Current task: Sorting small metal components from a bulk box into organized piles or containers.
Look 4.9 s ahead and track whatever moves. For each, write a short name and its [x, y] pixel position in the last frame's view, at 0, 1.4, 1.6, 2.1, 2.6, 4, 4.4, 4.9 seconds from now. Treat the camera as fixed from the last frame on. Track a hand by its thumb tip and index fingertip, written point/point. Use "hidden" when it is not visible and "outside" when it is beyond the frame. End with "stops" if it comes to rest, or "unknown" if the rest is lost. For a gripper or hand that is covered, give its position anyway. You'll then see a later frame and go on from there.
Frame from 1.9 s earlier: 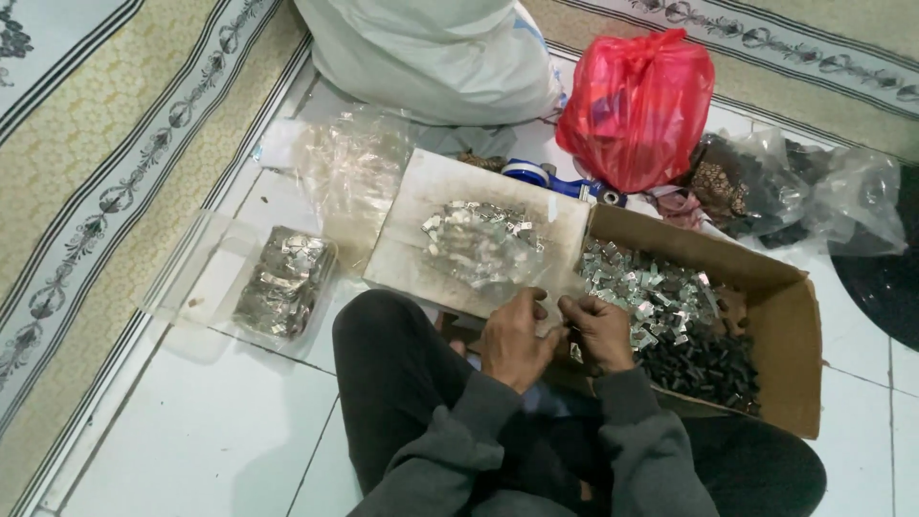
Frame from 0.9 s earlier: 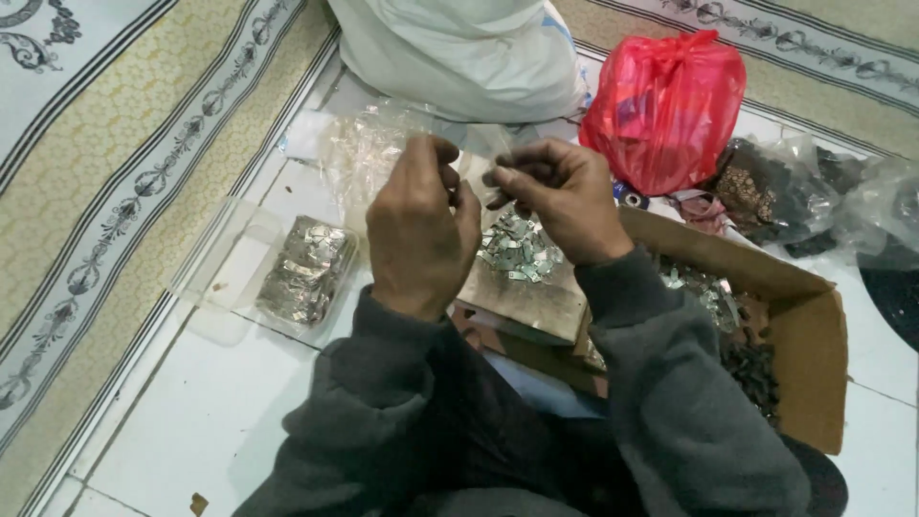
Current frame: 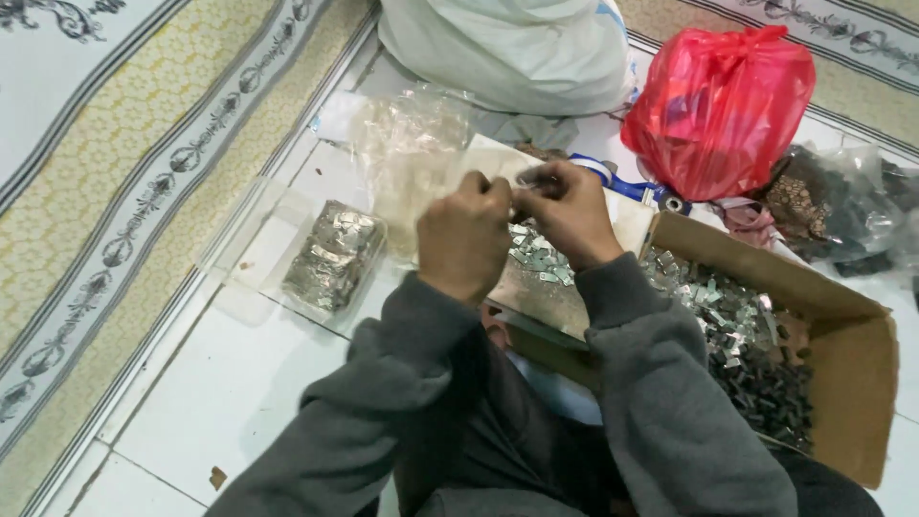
clear plastic bag: [505, 201] [489, 209] [485, 209] [481, 210] [480, 210] [485, 210] [475, 209] [488, 204]
handful of small metal clips: hidden [574, 224] [585, 223] [601, 212] [608, 212] [570, 215] hidden hidden
left hand: [501, 201]/[497, 202] [532, 233]/[538, 209] [536, 235]/[541, 211] [537, 234]/[543, 210] [540, 241]/[546, 213] [547, 239]/[547, 206] [522, 224]/[533, 198] [530, 227]/[538, 193]
right hand: [512, 196]/[520, 181] [568, 205]/[568, 209] [582, 205]/[576, 215] [615, 187]/[609, 200] [620, 185]/[616, 204] [557, 222]/[563, 193] [571, 237]/[581, 200] [541, 246]/[542, 213]

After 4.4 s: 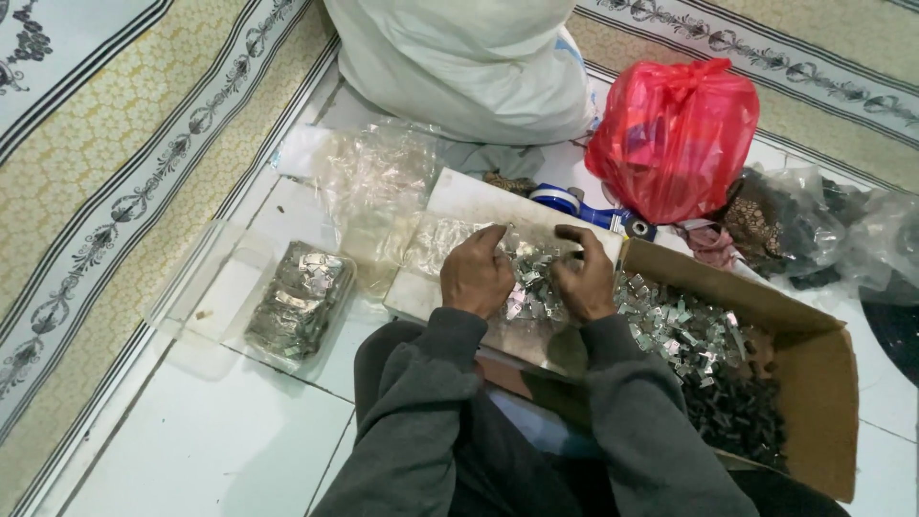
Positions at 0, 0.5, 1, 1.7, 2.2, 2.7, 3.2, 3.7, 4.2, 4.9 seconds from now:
handful of small metal clips: [537, 284] [535, 264] [539, 266] [578, 243] [583, 241] [592, 238] [546, 240] [539, 242] [536, 244] hidden
left hand: [497, 257]/[507, 230] [506, 261]/[512, 226] [505, 259]/[515, 228] [515, 267]/[522, 231] [516, 269]/[524, 232] [520, 269]/[524, 228] [526, 272]/[527, 228] stops
right hand: [546, 267]/[554, 230] [516, 276]/[516, 242] [534, 251]/[528, 253] [601, 206]/[581, 236] [599, 210]/[592, 232] [612, 195]/[602, 214] [557, 200]/[553, 226] [552, 203]/[550, 224] [559, 220]/[549, 227] [573, 244]/[542, 195]

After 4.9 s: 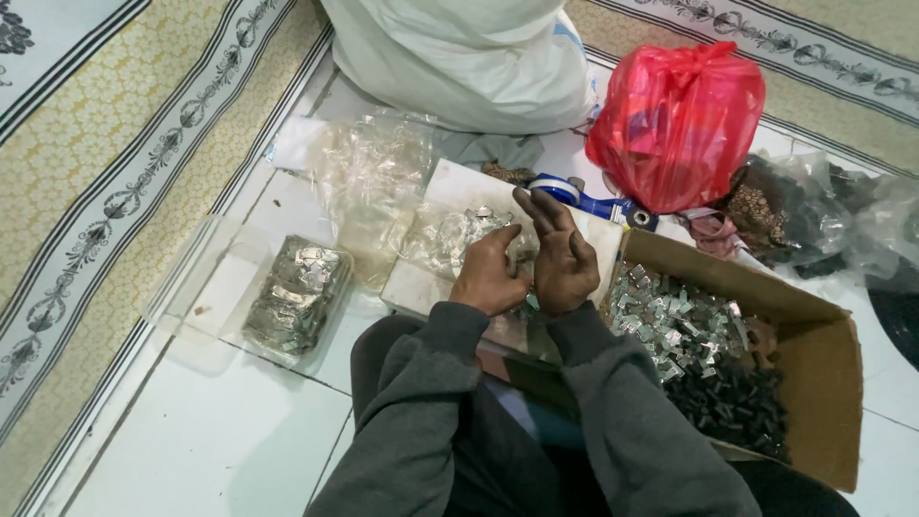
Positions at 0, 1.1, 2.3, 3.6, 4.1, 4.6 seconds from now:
clear plastic bag: [451, 238] [467, 201] [492, 238] [459, 242] [456, 245] [451, 243]
handful of small metal clips: hidden [520, 288] [527, 270] [559, 256] [618, 237] [580, 233]
left hand: [523, 270]/[518, 224] [439, 203]/[458, 152] [509, 241]/[536, 202] [526, 261]/[547, 221] [533, 269]/[551, 229] [530, 257]/[543, 222]
right hand: [567, 240]/[535, 189] [499, 190]/[506, 190] [517, 257]/[514, 253] [559, 223]/[561, 244] [625, 201]/[617, 225] [589, 201]/[583, 231]

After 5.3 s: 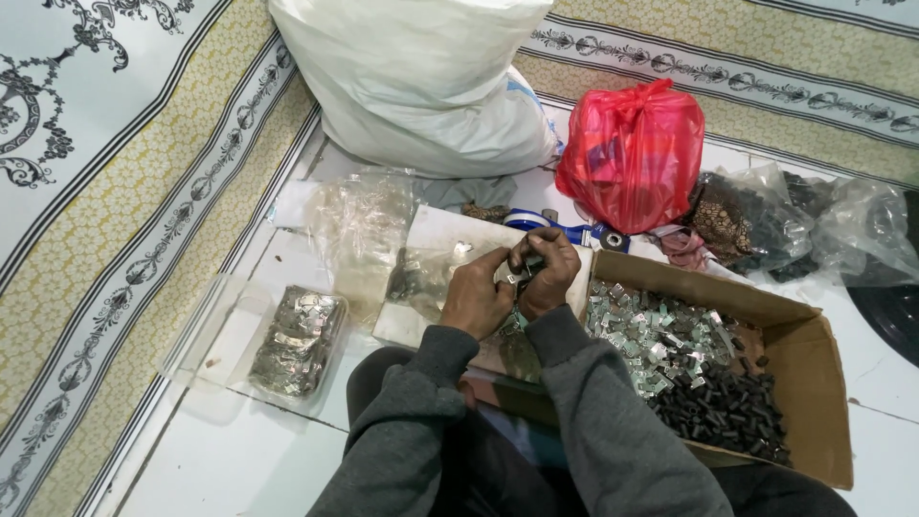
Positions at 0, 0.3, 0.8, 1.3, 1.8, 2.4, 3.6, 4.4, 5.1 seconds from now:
clear plastic bag: [431, 276] [432, 275] [431, 276] [428, 273] [426, 276] [476, 251] [437, 275] [430, 277] [429, 277]
handful of small metal clips: hidden hidden hidden hidden hidden [506, 311] [514, 298] [526, 281] [536, 269]
left hand: [505, 282]/[510, 251] [504, 282]/[508, 249] [504, 280]/[507, 248] [505, 283]/[506, 250] [499, 289]/[501, 253] [462, 249]/[483, 229] [492, 268]/[504, 234] stops
right hand: [532, 237]/[532, 245] [531, 239]/[529, 244] [535, 253]/[518, 249] [538, 254]/[513, 242] [567, 242]/[535, 222] [490, 256]/[492, 250] [482, 296]/[492, 276] [523, 253]/[520, 268] [538, 238]/[533, 264]

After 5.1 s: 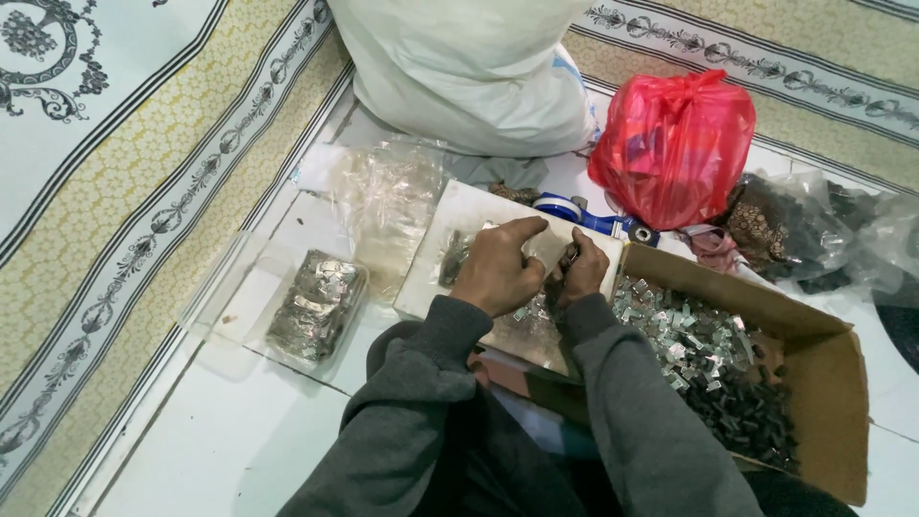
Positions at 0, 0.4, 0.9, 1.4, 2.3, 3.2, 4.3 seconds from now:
clear plastic bag: [462, 257] [460, 259] [462, 255] [463, 255] [462, 255] [511, 243] [490, 236]
handful of small metal clips: [570, 258] [594, 247] [585, 218] [577, 221] hidden hidden hidden
handful of small metal clips: hidden hidden hidden hidden hidden [546, 295] [532, 267]
left hand: [529, 256]/[545, 221] [530, 253]/[547, 220] [533, 247]/[549, 217] [539, 250]/[551, 222] [533, 249]/[545, 224] [496, 235]/[511, 200] [481, 233]/[498, 199]
right hand: [573, 226]/[565, 253] [613, 214]/[599, 241] [618, 176]/[597, 206] [584, 193]/[581, 201] [590, 223]/[562, 184] [512, 331]/[570, 289] [532, 239]/[533, 260]

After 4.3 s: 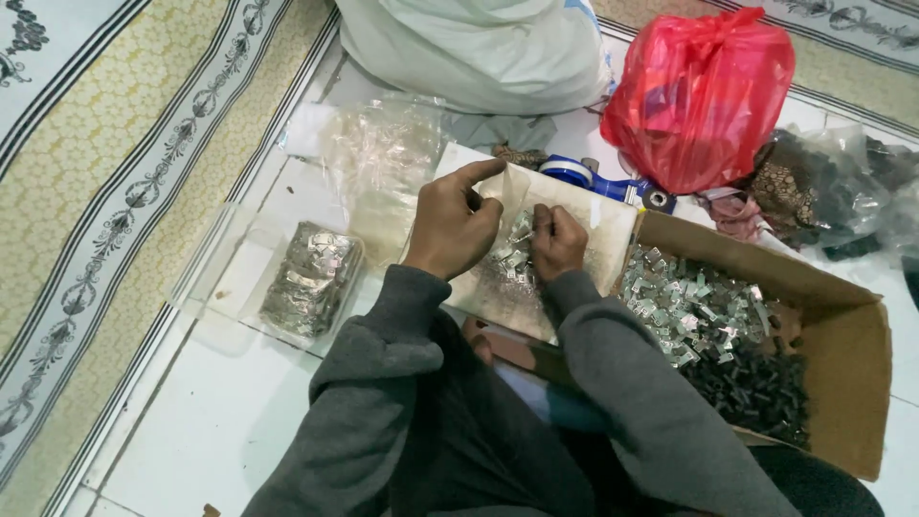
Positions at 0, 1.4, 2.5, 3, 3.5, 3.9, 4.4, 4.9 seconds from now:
clear plastic bag: [495, 208] [474, 228] [528, 174] [515, 175] [501, 177] [490, 177] [494, 190] [528, 205]
handful of small metal clips: [540, 237] [593, 201] [553, 121] hidden hidden hidden hidden hidden
handful of small metal clips: hidden hidden hidden hidden [515, 247] [522, 240] [520, 248] [572, 243]
left hand: [485, 205]/[504, 166] [553, 224]/[566, 183] [532, 175]/[541, 138] unknown
right hand: [540, 207]/[541, 230] [613, 150]/[606, 177] [553, 78]/[540, 98] unknown

